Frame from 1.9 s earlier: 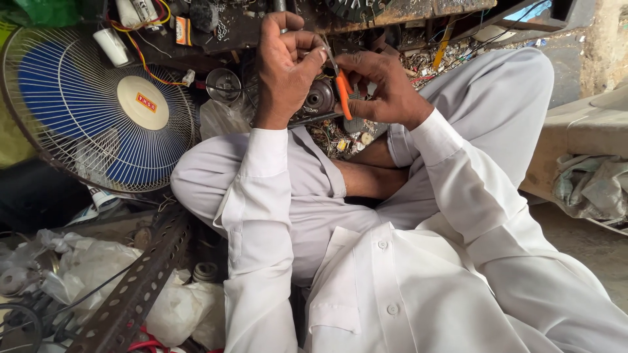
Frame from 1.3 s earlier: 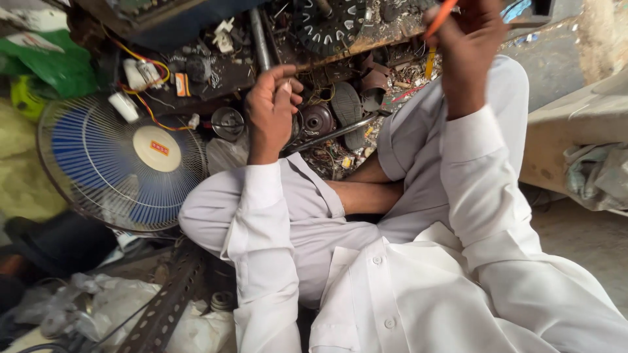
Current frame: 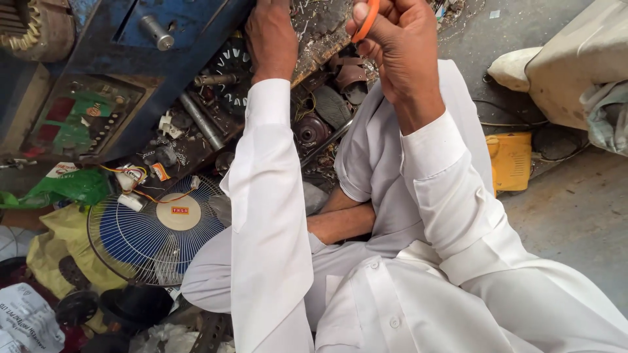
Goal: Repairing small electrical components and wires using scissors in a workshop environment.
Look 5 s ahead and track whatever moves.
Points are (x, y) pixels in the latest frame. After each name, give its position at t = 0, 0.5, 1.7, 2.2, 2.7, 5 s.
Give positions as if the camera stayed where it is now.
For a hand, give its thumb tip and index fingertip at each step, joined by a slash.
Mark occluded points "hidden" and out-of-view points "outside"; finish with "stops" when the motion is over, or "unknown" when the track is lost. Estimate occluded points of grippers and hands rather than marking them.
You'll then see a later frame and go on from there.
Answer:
orange-handled scissors: (367, 18) (364, 15) (365, 23) (358, 29) (357, 32) (352, 35)
left hand: (279, 5)/outside (286, 14)/(285, 11) (226, 65)/(225, 65) (260, 28)/(257, 24) unknown
right hand: (360, 7)/(369, 7) (351, 15)/(359, 3) (353, 24)/(360, 10) (353, 18)/(357, 15) (350, 20)/(356, 18) (343, 25)/(350, 20)

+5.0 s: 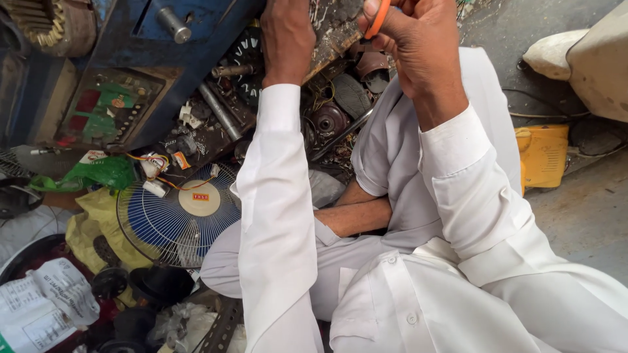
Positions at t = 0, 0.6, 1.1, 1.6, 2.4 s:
orange-handled scissors: (379, 16) (383, 17) (388, 11) (403, 4) outside
small silver metal piece: hidden hidden (296, 70) (297, 134) (283, 150)
left hand: (302, 5)/outside outside/(313, 0) (286, 74)/(270, 59) (299, 147)/(271, 124) (281, 161)/(271, 140)
right hand: (369, 4)/outside (375, 3)/outside (380, 0)/outside (387, 7)/outside (388, 11)/outside

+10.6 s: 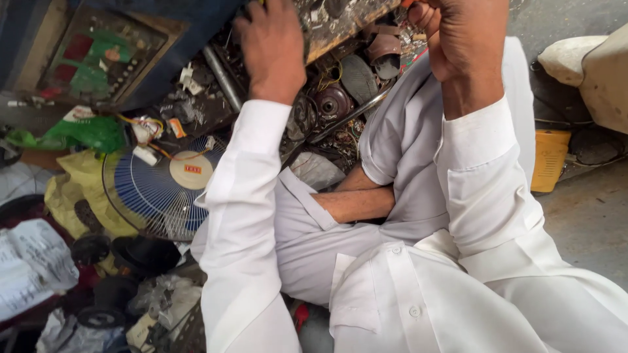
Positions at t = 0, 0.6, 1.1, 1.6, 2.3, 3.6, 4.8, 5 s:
orange-handled scissors: (406, 3) (416, 8) (393, 18) (321, 223) (298, 202) (336, 190) (309, 202) (308, 197)
small round metal bushing: hidden hidden (336, 15) (263, 171) (253, 172) (256, 226) (253, 194) (256, 188)
right hand: outside outside (373, 19)/outside (342, 239)/(307, 201) (315, 225)/(290, 189) (357, 211)/(325, 180) (326, 224)/(302, 190) (327, 220)/(302, 184)

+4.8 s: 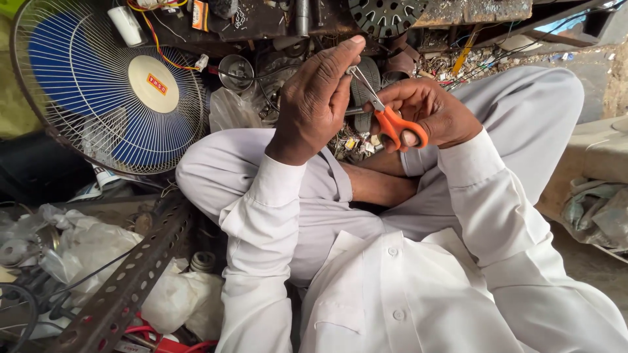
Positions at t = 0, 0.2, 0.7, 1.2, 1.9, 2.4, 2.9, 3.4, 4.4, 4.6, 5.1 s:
orange-handled scissors: (387, 116) (385, 111) (384, 110) (368, 92) (375, 75) (358, 73) (387, 85) (345, 51) (336, 84) (339, 82) (363, 88)
small round metal bushing: (351, 70) (350, 68) (349, 65) (347, 62) hidden hidden (415, 43) (406, 67) (388, 89) (394, 82) (403, 61)
left hand: (349, 71)/(357, 39) (344, 67)/(354, 36) (348, 66)/(347, 39) (338, 59)/(346, 47) (378, 76)/(382, 62) (358, 55)/(347, 13) (382, 88)/(379, 37) (363, 63)/(378, 51) (384, 94)/(377, 89) (378, 82)/(377, 78) (388, 75)/(385, 68)
right hand: (408, 140)/(372, 105) (407, 137)/(374, 99) (403, 137)/(374, 96) (365, 112)/(369, 64) (397, 62)/(377, 64) (398, 59)/(383, 53) (423, 47)/(409, 34) (411, 75)/(410, 54) (391, 96)/(379, 87) (393, 86)/(391, 75) (419, 56)/(403, 55)

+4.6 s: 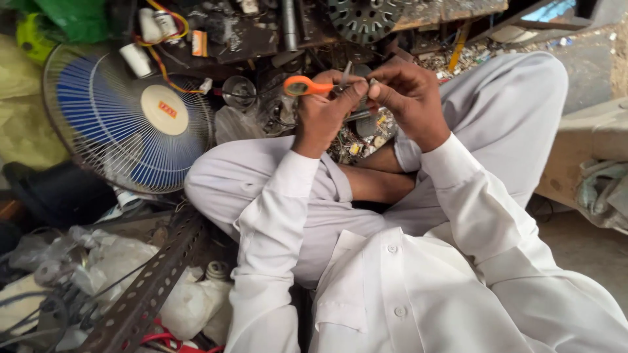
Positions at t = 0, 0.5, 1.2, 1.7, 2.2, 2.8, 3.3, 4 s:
orange-handled scissors: (322, 88) (343, 92) (337, 87) (321, 73) (316, 75) (327, 87) (337, 103) (356, 97)
small round metal bushing: (373, 83) (380, 63) (374, 65) (368, 78) (368, 80) (372, 85) hidden hidden
left hand: (358, 85)/(358, 81) (365, 77)/(360, 71) (359, 76)/(356, 72) (350, 74)/(350, 76) (353, 79)/(353, 78) (364, 90)/(360, 84) (359, 79)/(353, 75) (343, 83)/(346, 41)
right hand: (372, 88)/(370, 78) (394, 57)/(380, 57) (387, 66)/(384, 62) (362, 88)/(366, 63) (368, 83)/(359, 73) (373, 90)/(359, 89) (378, 76)/(363, 84) (370, 85)/(355, 92)

